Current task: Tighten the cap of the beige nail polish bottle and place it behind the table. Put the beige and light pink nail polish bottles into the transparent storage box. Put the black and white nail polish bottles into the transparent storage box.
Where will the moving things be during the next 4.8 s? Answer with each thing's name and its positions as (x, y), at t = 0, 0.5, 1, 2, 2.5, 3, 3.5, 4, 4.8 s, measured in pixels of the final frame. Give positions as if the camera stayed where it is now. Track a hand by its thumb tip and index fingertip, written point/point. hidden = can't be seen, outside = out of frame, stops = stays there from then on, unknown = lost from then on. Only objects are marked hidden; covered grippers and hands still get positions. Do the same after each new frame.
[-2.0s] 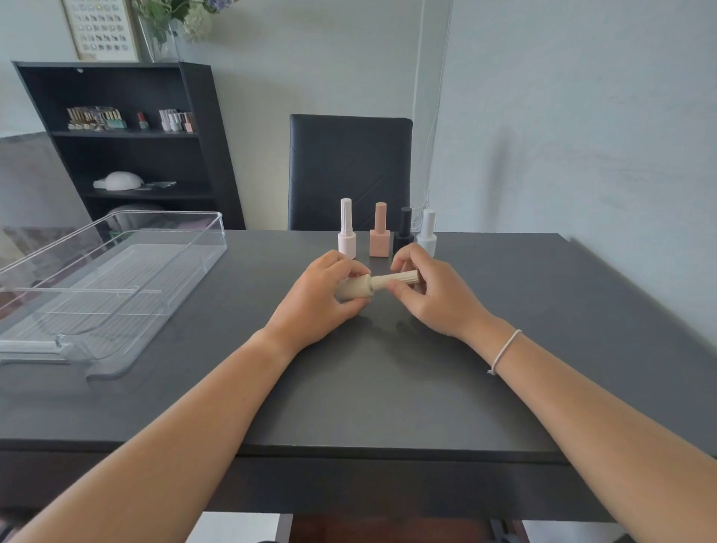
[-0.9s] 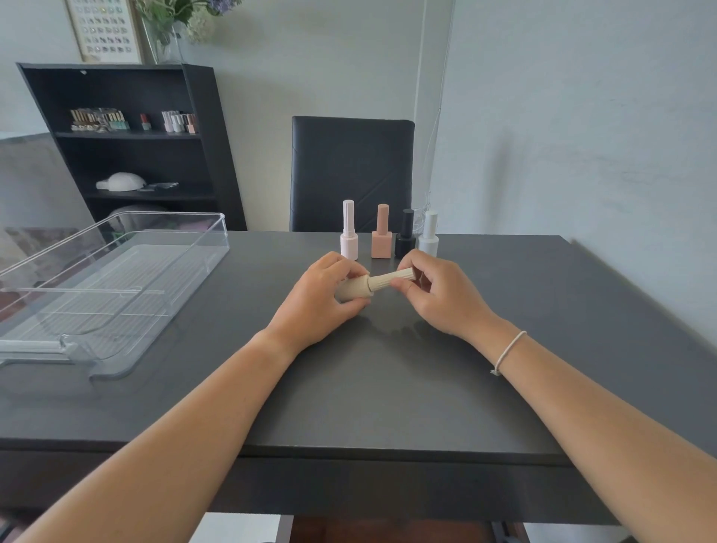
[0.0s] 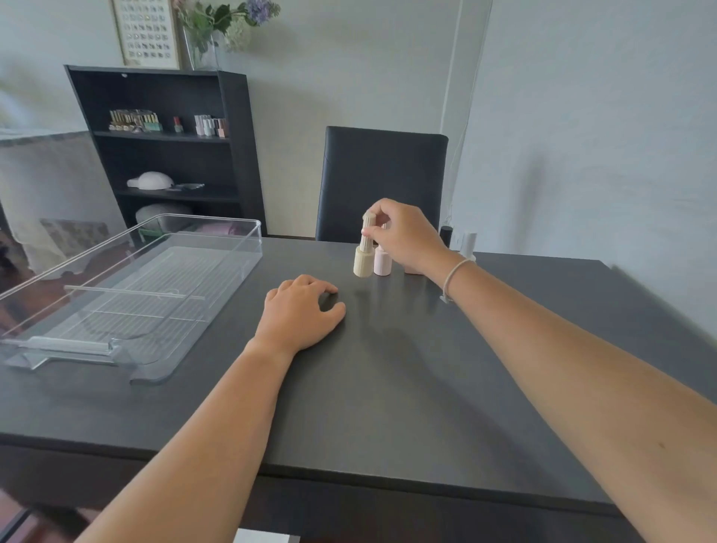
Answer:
beige nail polish bottle: (364, 253) (355, 253) (355, 253) (229, 165) (200, 223) (228, 234) stops
light pink nail polish bottle: (383, 260) (383, 260) (383, 260) (286, 188) (227, 225) (244, 234) stops
black nail polish bottle: (446, 236) (446, 236) (446, 236) (446, 236) (446, 236) (446, 236) (446, 236) (446, 236) (450, 255)
left hand: (341, 300)/(337, 287) (340, 298)/(335, 287) (354, 234)/(349, 210) (228, 126)/(224, 113) (200, 191)/(198, 181) (231, 205)/(229, 194) (230, 166)/(234, 158) (425, 197)/(432, 188) (453, 237)/(455, 232)
right hand: (364, 226)/(366, 224) (353, 226)/(355, 219) (388, 217)/(387, 204) (295, 146)/(299, 147) (224, 191)/(227, 192) (239, 199)/(243, 198) (276, 192)/(275, 180) (463, 196)/(465, 185) (466, 236)/(474, 234)

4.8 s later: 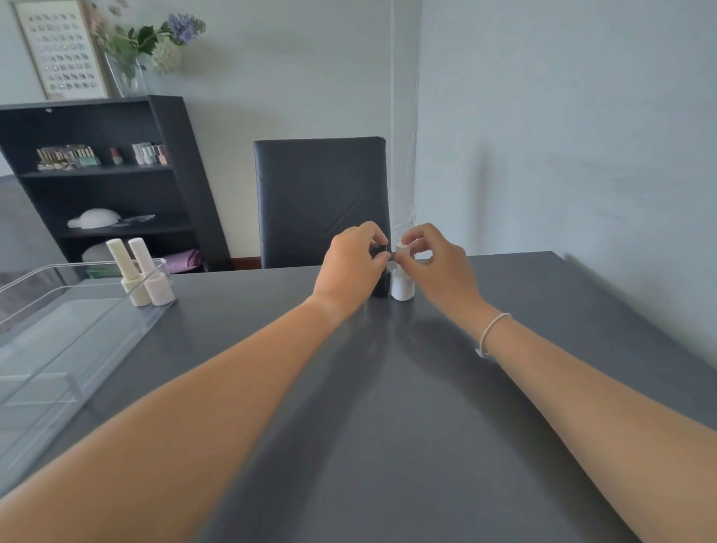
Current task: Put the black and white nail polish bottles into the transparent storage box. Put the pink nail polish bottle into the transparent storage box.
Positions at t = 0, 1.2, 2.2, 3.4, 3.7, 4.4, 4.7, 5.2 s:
black nail polish bottle: (381, 274) (22, 293) (82, 289) stops
white nail polish bottle: (402, 275) (58, 293) (101, 284) stops
square pink nail polish bottle: (337, 269) (337, 269) (337, 269) (337, 269) (337, 269) (326, 260) (200, 231) outside
left hand: (382, 252)/(384, 246) (22, 261)/(13, 253) (76, 260)/(79, 249) (258, 204)/(265, 193) (340, 252)/(336, 219) (319, 236)/(325, 221) (190, 194)/(190, 174) outside
right hand: (396, 249)/(404, 247) (25, 270)/(45, 264) (84, 250)/(88, 249) (356, 275)/(362, 261) (372, 297)/(384, 279) (379, 297)/(388, 293) (263, 301)/(268, 288) (50, 347)/(65, 328)

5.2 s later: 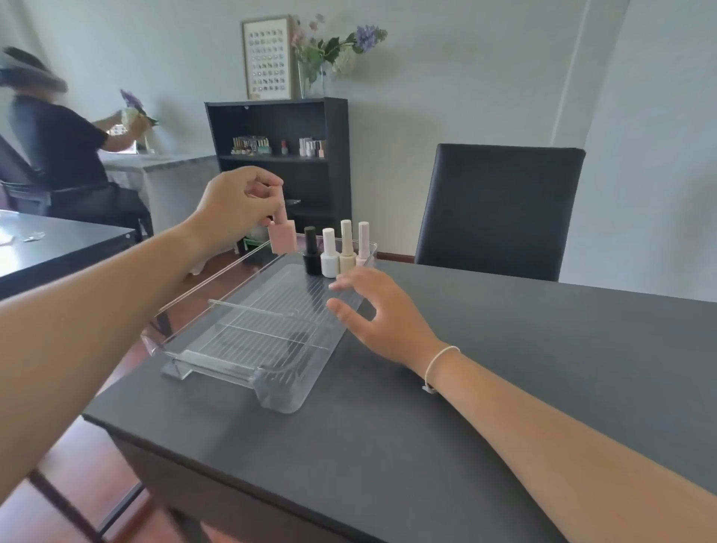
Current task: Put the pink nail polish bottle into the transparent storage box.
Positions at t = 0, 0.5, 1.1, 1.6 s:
square pink nail polish bottle: (281, 227) (279, 255) (289, 252) (290, 253)
left hand: (280, 197)/(284, 184) (273, 232)/(279, 222) (283, 232)/(289, 221) (287, 232)/(292, 221)

